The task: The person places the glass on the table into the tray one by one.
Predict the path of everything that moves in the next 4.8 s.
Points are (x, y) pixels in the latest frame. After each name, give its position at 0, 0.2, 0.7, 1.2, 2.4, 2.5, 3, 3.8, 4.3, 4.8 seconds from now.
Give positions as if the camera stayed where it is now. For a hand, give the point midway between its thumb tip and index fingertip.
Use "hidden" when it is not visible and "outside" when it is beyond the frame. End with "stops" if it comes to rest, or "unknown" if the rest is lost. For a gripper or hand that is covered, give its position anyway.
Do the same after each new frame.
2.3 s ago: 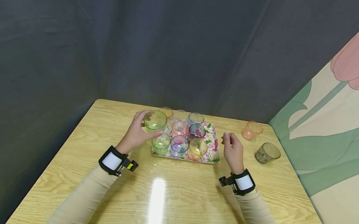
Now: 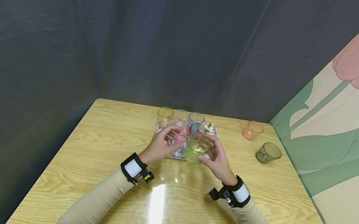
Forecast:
light green glass: (198, 147) (203, 147) (225, 145) (226, 139) (213, 127) (212, 126) stops
left hand: (187, 138) (173, 135) (150, 143) (157, 151) stops
right hand: (205, 145) (211, 145) (234, 143) (233, 136) (217, 125) (218, 124) (217, 122) (217, 122) (219, 121) (229, 117)

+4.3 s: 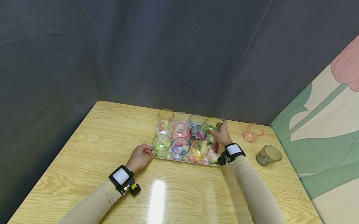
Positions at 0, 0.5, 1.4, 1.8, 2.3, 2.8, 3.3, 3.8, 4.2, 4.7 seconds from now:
smoky gray glass: (269, 156) (269, 156) (269, 156) (269, 156) (268, 155) (267, 155) (266, 155) (263, 149) (250, 144) (229, 143)
right hand: (219, 123) (230, 120) (295, 133) (291, 148) (278, 153) (276, 153) (275, 153) (271, 147) (258, 143) (237, 141)

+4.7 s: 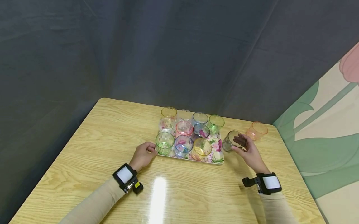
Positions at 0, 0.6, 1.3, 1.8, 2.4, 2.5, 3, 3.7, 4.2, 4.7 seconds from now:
smoky gray glass: (233, 141) (221, 139) (218, 138) stops
right hand: (240, 140) (226, 138) (224, 136) (223, 136) (223, 136) (223, 136) (245, 124) (274, 119) (264, 127) (264, 128)

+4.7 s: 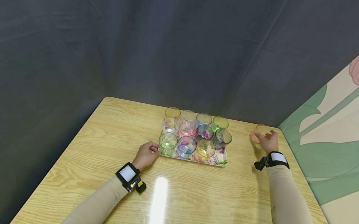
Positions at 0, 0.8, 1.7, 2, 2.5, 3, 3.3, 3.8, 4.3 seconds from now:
peach pink glass: (260, 134) (263, 134) (259, 137) (253, 142) (237, 150) (229, 153) (226, 153) stops
right hand: (269, 131) (272, 131) (267, 136) (259, 142) (242, 150) (233, 153) (231, 154) (229, 155) (228, 154)

